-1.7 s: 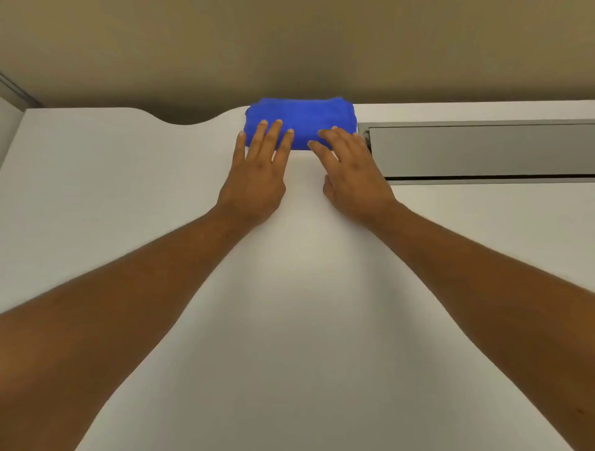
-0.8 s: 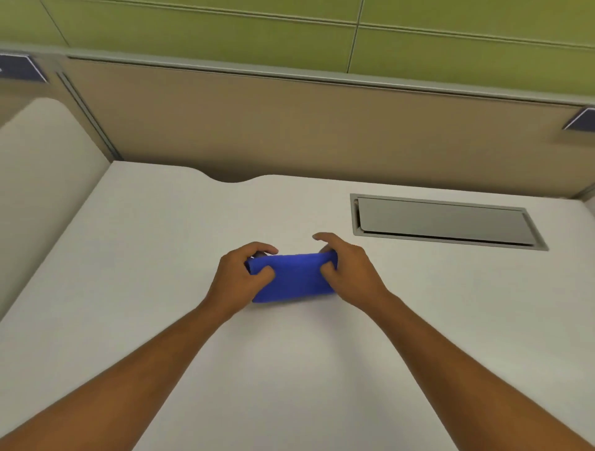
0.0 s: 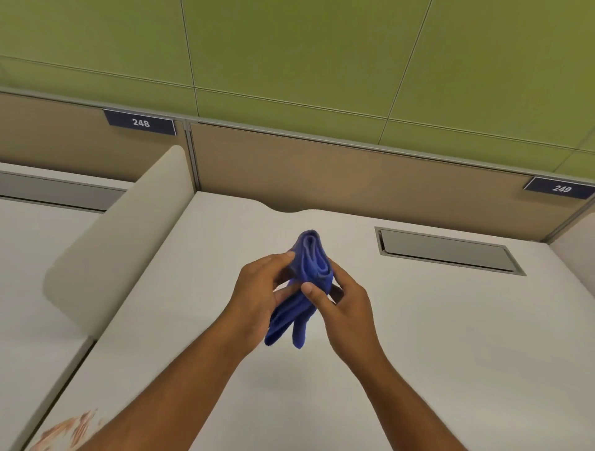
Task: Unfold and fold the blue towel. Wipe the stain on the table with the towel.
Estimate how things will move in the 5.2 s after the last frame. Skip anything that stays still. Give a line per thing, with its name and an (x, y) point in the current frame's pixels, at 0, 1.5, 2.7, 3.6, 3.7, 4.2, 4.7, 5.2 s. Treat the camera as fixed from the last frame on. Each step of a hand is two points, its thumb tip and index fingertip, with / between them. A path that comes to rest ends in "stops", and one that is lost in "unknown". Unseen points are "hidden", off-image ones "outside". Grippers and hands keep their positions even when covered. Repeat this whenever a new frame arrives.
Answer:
blue towel: (303, 284) (254, 289) (134, 387) (145, 431) (145, 413) (171, 428) (116, 405) (135, 394)
left hand: (289, 256)/(304, 255) (209, 253)/(224, 255) outside/(115, 444) outside outside outside outside outside
right hand: (306, 282)/(315, 254) (324, 254)/(314, 246) (204, 367)/(191, 373) outside/(87, 442) (111, 444)/(91, 411) (157, 440)/(139, 406) (87, 435)/(66, 403) (121, 413)/(92, 401)

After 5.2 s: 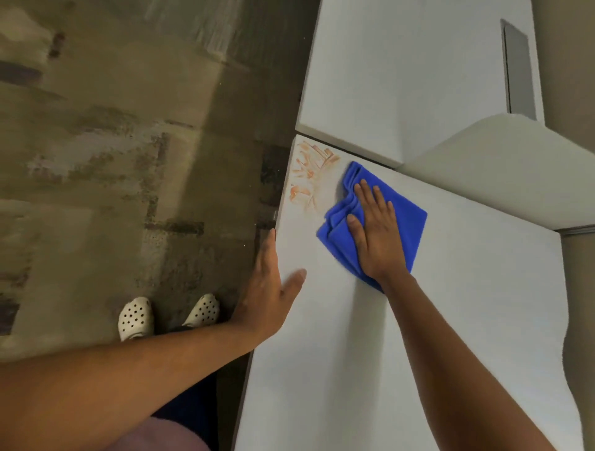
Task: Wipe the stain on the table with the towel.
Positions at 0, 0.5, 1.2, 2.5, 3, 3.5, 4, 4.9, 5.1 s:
blue towel: (373, 224) (336, 225) (332, 217) (311, 193) (316, 227) (317, 174) (345, 192) (317, 167) (373, 186)
left hand: (303, 267)/(273, 227) (301, 266)/(270, 226) (304, 270)/(271, 228) (302, 271)/(277, 243) (300, 273)/(274, 230) (310, 279)/(263, 231) (310, 296)/(263, 241) (318, 315)/(264, 238) (319, 316)/(263, 238)
right hand: (352, 213)/(359, 186) (311, 224)/(317, 191) (310, 217)/(318, 182) (280, 191)/(289, 157) (289, 225)/(302, 192) (287, 157)/(301, 132) (316, 169)/(340, 149) (291, 151)/(294, 134) (357, 161)/(359, 168)

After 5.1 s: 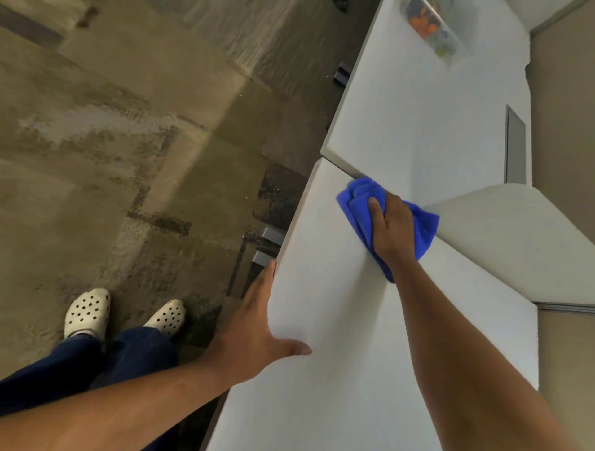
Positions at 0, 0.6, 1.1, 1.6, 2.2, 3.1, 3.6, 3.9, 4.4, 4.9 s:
blue towel: (386, 224) (329, 254) (356, 196) (349, 188) (306, 198) (305, 222) (299, 213) (306, 204) (308, 210) (290, 246)
left hand: (319, 347)/(274, 252) (312, 354)/(280, 253) (312, 346)/(265, 258) (304, 339)/(264, 264) (299, 342)/(262, 272) (299, 342)/(266, 271) (299, 343)/(266, 274) (298, 339)/(266, 270) (298, 342)/(266, 273) (294, 386)/(301, 379)
right hand: (377, 196)/(374, 204) (300, 248)/(320, 215) (350, 172)/(345, 183) (327, 153)/(338, 165) (283, 216)/(300, 213) (304, 234)/(295, 205) (289, 189)/(284, 180) (297, 195)/(303, 190) (295, 191)/(310, 191) (271, 268)/(282, 251)

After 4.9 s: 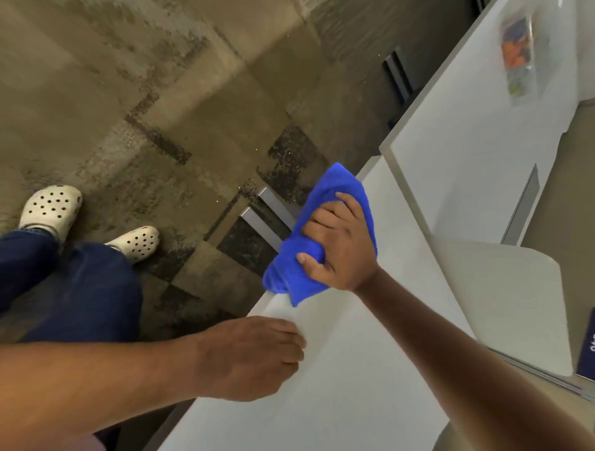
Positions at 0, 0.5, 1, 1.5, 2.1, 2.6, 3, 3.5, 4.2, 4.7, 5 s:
blue towel: (323, 234) (308, 248) (355, 179) (365, 181) (387, 192) (369, 178) (391, 213) (347, 218) (346, 235) (352, 236) (334, 266)
left hand: (289, 371)/(290, 362) (284, 381)/(293, 369) (292, 377)/(304, 364) (293, 376)/(305, 368) (289, 382)/(291, 381) (282, 382)/(289, 381) (284, 381)/(295, 373) (283, 380)/(297, 367) (249, 415)/(301, 370) (240, 427)/(291, 374) (249, 359)/(231, 363)
right hand: (299, 250)/(310, 235) (279, 264)/(290, 258) (341, 175)/(344, 169) (349, 179)/(382, 157) (365, 162)/(402, 177) (360, 168)/(353, 160) (381, 203)/(406, 205) (309, 224)/(341, 189) (315, 242)/(353, 223) (311, 233)/(355, 220) (288, 268)/(336, 241)

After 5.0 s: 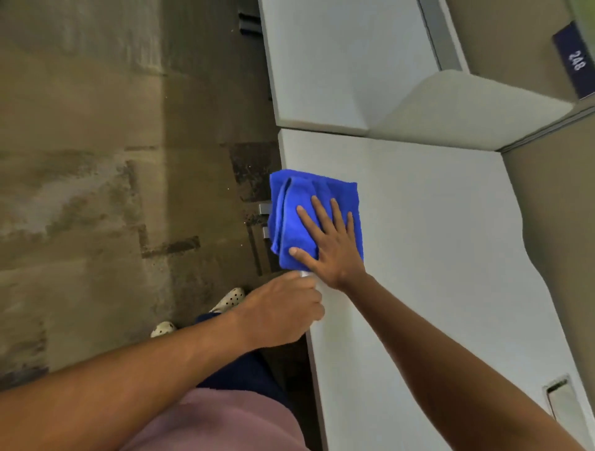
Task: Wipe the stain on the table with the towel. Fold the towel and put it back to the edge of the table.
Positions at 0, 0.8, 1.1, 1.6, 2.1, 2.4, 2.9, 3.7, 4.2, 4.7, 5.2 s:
blue towel: (315, 221) (318, 226) (320, 220) (435, 188) (412, 209) (399, 210) (397, 219) (413, 236) (500, 312) outside (565, 335)
left hand: (310, 310)/(305, 319) (352, 194)/(355, 185) (360, 187)/(360, 186) (462, 142)/(466, 146) (376, 174)/(380, 182) (367, 176)/(372, 182) (409, 183)/(415, 186) (389, 208)/(407, 218) (493, 272)/(504, 291) (586, 314)/(589, 331) (535, 307)/(548, 312)
right hand: (292, 248)/(303, 207) (362, 250)/(371, 242) (359, 257)/(363, 260) (478, 231)/(478, 226) (390, 254)/(396, 247) (381, 254)/(385, 247) (414, 247)/(432, 250) (410, 269)/(412, 259) (525, 365)/(511, 346) outside (563, 370)/(554, 364)

